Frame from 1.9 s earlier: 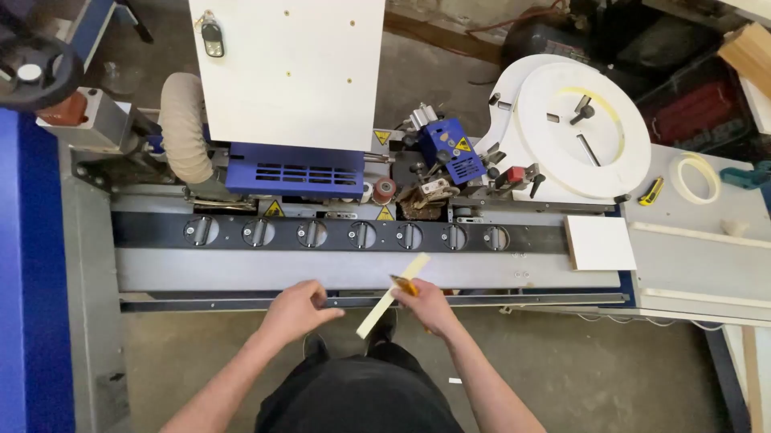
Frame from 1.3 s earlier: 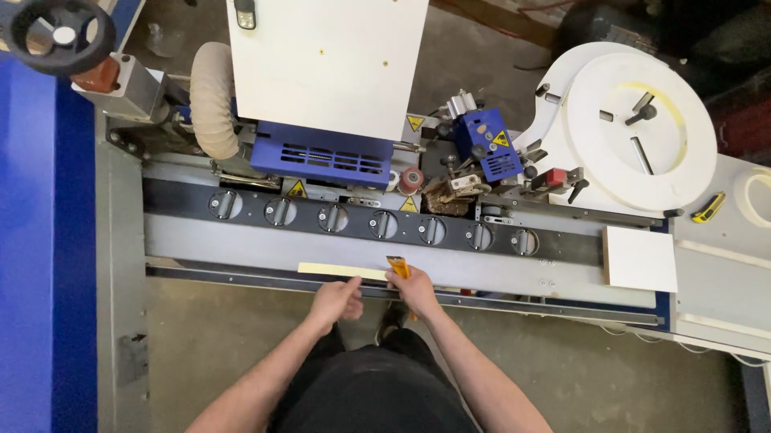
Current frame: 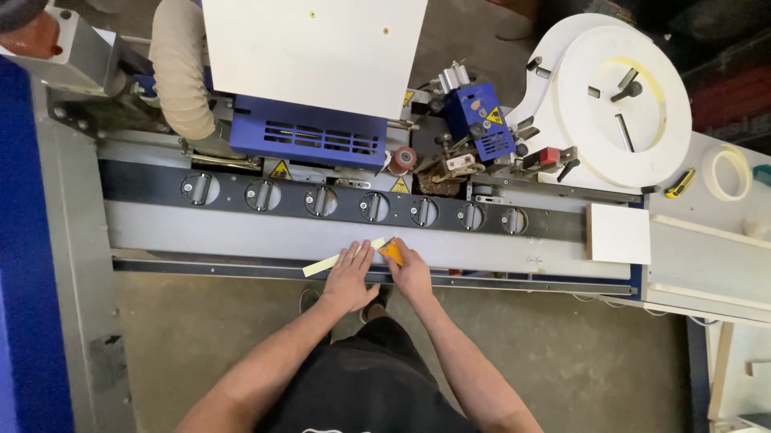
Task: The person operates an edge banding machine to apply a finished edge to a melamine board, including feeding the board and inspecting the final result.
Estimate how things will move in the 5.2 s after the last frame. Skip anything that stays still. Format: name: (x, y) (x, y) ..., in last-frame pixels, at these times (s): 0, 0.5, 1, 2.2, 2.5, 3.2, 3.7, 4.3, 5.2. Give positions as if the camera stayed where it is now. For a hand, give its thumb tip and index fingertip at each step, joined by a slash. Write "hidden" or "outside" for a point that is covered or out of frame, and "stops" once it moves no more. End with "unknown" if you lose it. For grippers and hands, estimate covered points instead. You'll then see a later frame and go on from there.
orange scraper: (394, 256) (394, 253) (413, 261) (375, 223) (359, 196) (355, 187) (352, 188) (361, 201) (334, 198)
left hand: (380, 287)/(371, 250) (380, 291)/(371, 251) (371, 280)/(371, 252) (320, 246)/(318, 246) (341, 191)/(344, 174) (341, 187)/(342, 176) (343, 187)/(342, 176) (336, 181)/(337, 174) (337, 183)/(340, 178)
right hand: (386, 258)/(398, 238) (385, 255)/(398, 236) (405, 265)/(418, 243) (369, 229)/(378, 214) (354, 201)/(363, 182) (351, 189)/(358, 177) (350, 189)/(356, 179) (362, 191)/(361, 190) (350, 186)/(343, 180)

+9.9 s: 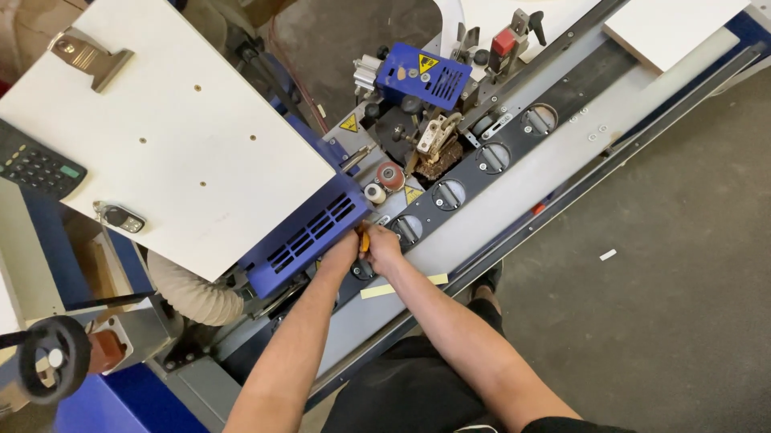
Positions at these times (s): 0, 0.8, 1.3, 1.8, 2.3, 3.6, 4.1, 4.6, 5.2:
orange scraper: (364, 241) (365, 238) (360, 220) (398, 280) (418, 299) (439, 300) (438, 302) (434, 303) (390, 254)
left hand: (350, 231)/(347, 230) (349, 230)/(346, 231) (350, 227)/(346, 227) (354, 213)/(345, 237) (349, 227)/(335, 223) (345, 222)/(326, 238) (337, 229)/(328, 217) (335, 238)/(332, 223) (337, 237)/(339, 222)
right hand: (365, 222)/(360, 229) (364, 219)/(359, 225) (364, 214)/(358, 220) (395, 263)/(390, 269) (414, 280)/(408, 283) (434, 279)/(424, 281) (432, 279)/(425, 282) (429, 281)/(421, 284) (386, 235)/(381, 239)

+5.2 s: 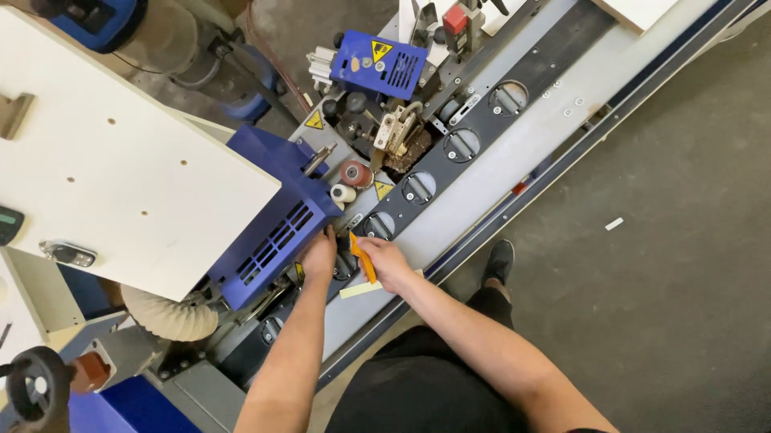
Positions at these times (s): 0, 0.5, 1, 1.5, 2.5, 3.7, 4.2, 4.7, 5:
orange scraper: (363, 256) (343, 241) stops
left hand: (321, 237)/(322, 222) (330, 233)/(326, 225) (330, 232)/(326, 226) (329, 231)/(325, 226) (326, 243)/(323, 240) (324, 240)/(318, 236) (327, 242)/(317, 240) (329, 244)/(321, 240) (331, 240)/(326, 234)
right hand: (357, 239)/(354, 241) (342, 226)/(338, 227) (337, 225)/(334, 227) stops

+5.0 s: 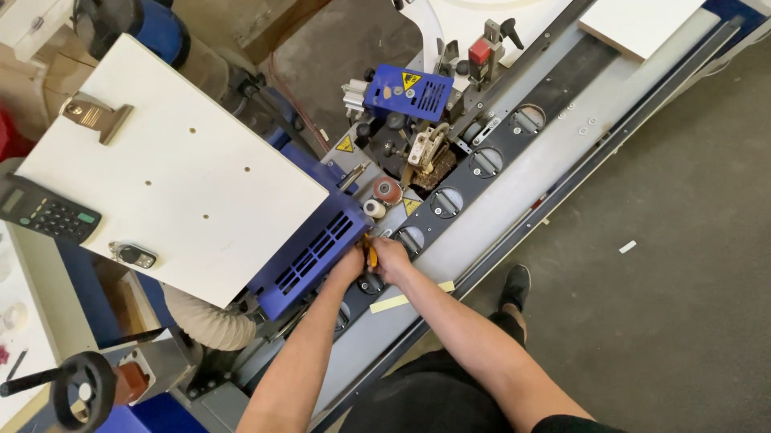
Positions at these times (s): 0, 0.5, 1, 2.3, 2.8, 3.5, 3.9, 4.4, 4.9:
orange scraper: (371, 256) (424, 306) (515, 299) (484, 226) stops
left hand: (357, 258)/(351, 253) (369, 226)/(363, 253) (364, 236)/(362, 253) (374, 217)/(360, 205) (368, 197)/(365, 203) (366, 195)/(364, 203) (375, 199)/(364, 199) stops
right hand: (367, 237)/(365, 242) (412, 286)/(411, 287) (507, 276)/(500, 276) (385, 237)/(383, 219) (367, 227)/(368, 204) (366, 233)/(367, 214) (362, 233)/(365, 221) (367, 235)/(367, 217) (363, 229)/(376, 201)

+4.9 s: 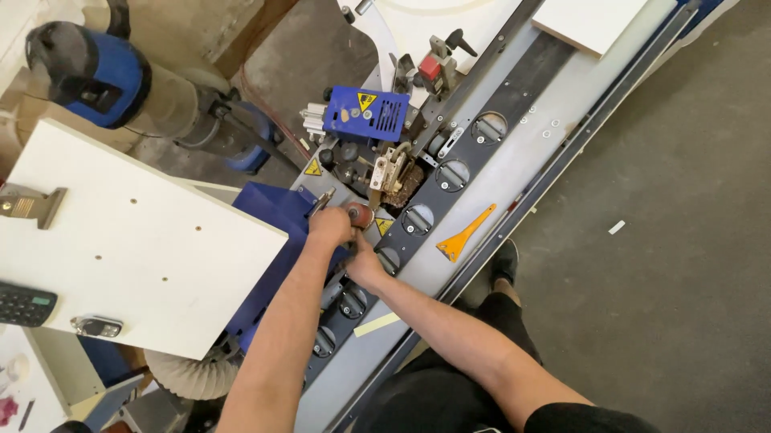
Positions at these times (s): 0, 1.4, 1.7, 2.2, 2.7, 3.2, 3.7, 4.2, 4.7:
left hand: (350, 228)/(340, 227) (371, 209)/(346, 209) (373, 217)/(345, 214) (367, 206)/(341, 219) (376, 208)/(346, 215) (373, 211)/(346, 216) (370, 219)/(349, 209) (369, 221)/(352, 205) (369, 212)/(348, 214)
right hand: (339, 258)/(351, 225) (359, 249)/(374, 220) (353, 248)/(374, 217) (354, 254)/(368, 224) (351, 244)/(370, 220) (360, 235)/(361, 229) (363, 240)/(370, 219) stops

